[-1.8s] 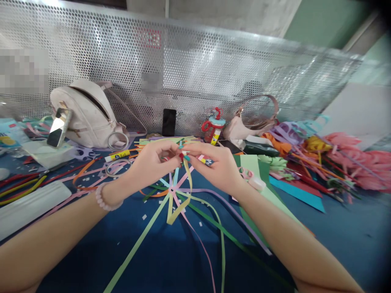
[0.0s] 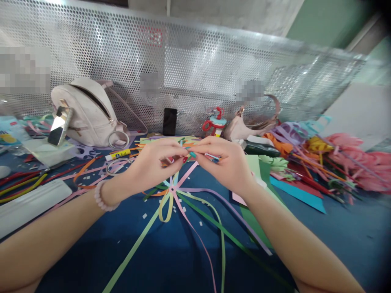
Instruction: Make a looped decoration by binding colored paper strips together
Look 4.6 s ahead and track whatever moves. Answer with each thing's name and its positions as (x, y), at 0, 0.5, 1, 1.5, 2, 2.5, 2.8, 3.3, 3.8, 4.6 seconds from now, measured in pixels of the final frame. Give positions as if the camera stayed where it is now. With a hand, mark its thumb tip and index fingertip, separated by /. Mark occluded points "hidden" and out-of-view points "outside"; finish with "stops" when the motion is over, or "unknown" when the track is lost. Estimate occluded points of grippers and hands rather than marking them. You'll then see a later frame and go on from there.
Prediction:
left hand: (184, 158)/(189, 160) (183, 159)/(190, 161) (183, 160)/(190, 160) (183, 159)/(189, 157) (180, 151)/(182, 147) (184, 145)/(189, 144) (176, 144)/(182, 137) (178, 145)/(183, 136) (177, 145)/(184, 136) (182, 148)/(184, 136)
right hand: (195, 153)/(185, 153) (195, 153)/(185, 154) (196, 153)/(187, 154) (208, 144)/(201, 146) (196, 156)/(188, 152) (192, 154)/(185, 154) (191, 152)/(184, 152) (186, 153)/(190, 164) (184, 154)/(186, 165) (183, 156)/(183, 164)

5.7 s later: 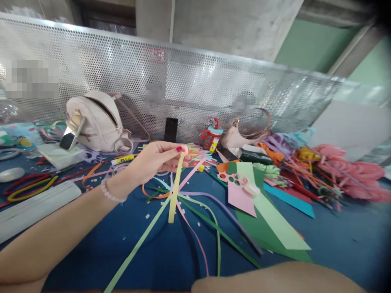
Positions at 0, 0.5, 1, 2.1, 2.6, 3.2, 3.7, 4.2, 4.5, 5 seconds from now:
bound bunch of colored paper strips: (175, 193) (167, 191) (174, 199) (179, 198) (178, 199) (178, 199) (178, 195) stops
left hand: (183, 151)/(188, 152) (151, 169)/(145, 168) (175, 184)/(180, 181) (179, 191)/(182, 196) (177, 193)/(183, 195) (178, 193)/(185, 195) (176, 187)/(180, 189) (176, 187)/(180, 188) (176, 187)/(181, 182) (173, 185)/(180, 179)

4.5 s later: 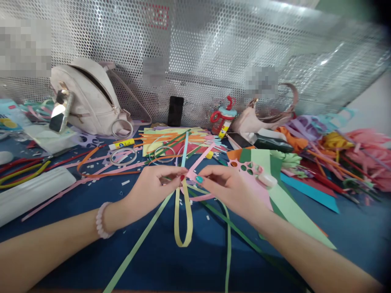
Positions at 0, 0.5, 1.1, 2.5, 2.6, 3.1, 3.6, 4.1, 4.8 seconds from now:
bound bunch of colored paper strips: (185, 189) (186, 189) (186, 189) (176, 193) (176, 195) (181, 197) (183, 192) (182, 193) (182, 184)
left hand: (183, 179)/(189, 172) (180, 177)/(188, 169) (181, 176)/(189, 167) (177, 163)/(181, 157) (184, 173)/(190, 165) (183, 177)/(188, 170) (180, 180)/(190, 171) (177, 184)/(182, 185) (177, 168)/(169, 183)
right hand: (198, 179)/(196, 184) (190, 183)/(197, 194) (191, 180)/(197, 193) (191, 239)/(179, 227) (210, 239)/(190, 213) outside (256, 249)/(258, 254) (248, 230)/(231, 230) (195, 189)/(211, 202)

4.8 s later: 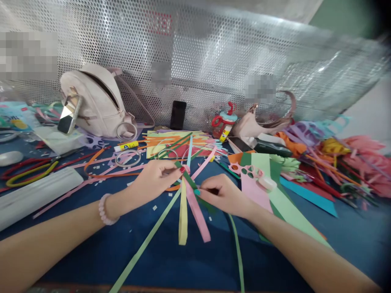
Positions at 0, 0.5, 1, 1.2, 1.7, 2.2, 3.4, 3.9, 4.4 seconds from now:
bound bunch of colored paper strips: (188, 186) (192, 202) (195, 207) (195, 206) (192, 200) (192, 200) (194, 206) stops
left hand: (183, 170)/(175, 184) (191, 204)/(194, 208) (197, 208)/(201, 217) (197, 209)/(197, 213) (190, 196)/(196, 199) (191, 198)/(196, 200) (189, 206)/(196, 209) stops
right hand: (199, 191)/(215, 203) (204, 204)/(199, 206) (206, 204)/(204, 212) (206, 200)/(205, 208) (203, 195)/(200, 196) (202, 196)/(200, 198) (208, 203)/(201, 211) stops

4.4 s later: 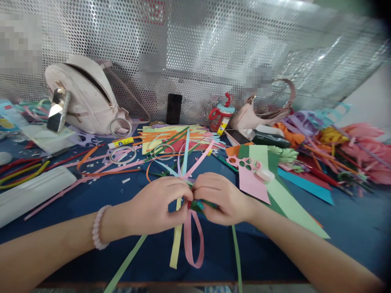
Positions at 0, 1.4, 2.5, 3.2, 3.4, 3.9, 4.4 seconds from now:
bound bunch of colored paper strips: (188, 202) (188, 202) (188, 195) stops
left hand: (183, 202)/(190, 205) (183, 202)/(190, 205) (184, 192)/(191, 193) (192, 191)/(192, 196) (185, 186)/(190, 184) (183, 186)/(193, 173) (184, 187)/(196, 175)
right hand: (203, 200)/(197, 207) (203, 200)/(197, 207) (203, 171)/(202, 178) (203, 191)/(204, 191) (202, 185)/(206, 179) (194, 188)/(194, 183) (195, 189)/(196, 184)

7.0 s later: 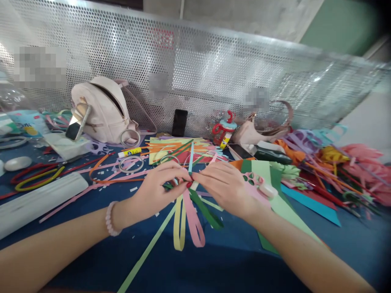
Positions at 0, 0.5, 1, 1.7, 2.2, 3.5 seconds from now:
bound bunch of colored paper strips: (188, 195) (189, 197) (189, 196) (191, 196) (192, 196) (195, 198)
left hand: (185, 181)/(192, 181) (192, 190)/(194, 187) (188, 186)/(192, 190) (189, 189)/(193, 190) (190, 192)/(195, 195) (190, 197)/(198, 199)
right hand: (200, 180)/(192, 178) (200, 183)/(196, 182) (199, 186)/(196, 185) (200, 189)/(199, 189) (201, 190)/(201, 195) (201, 195)/(207, 207)

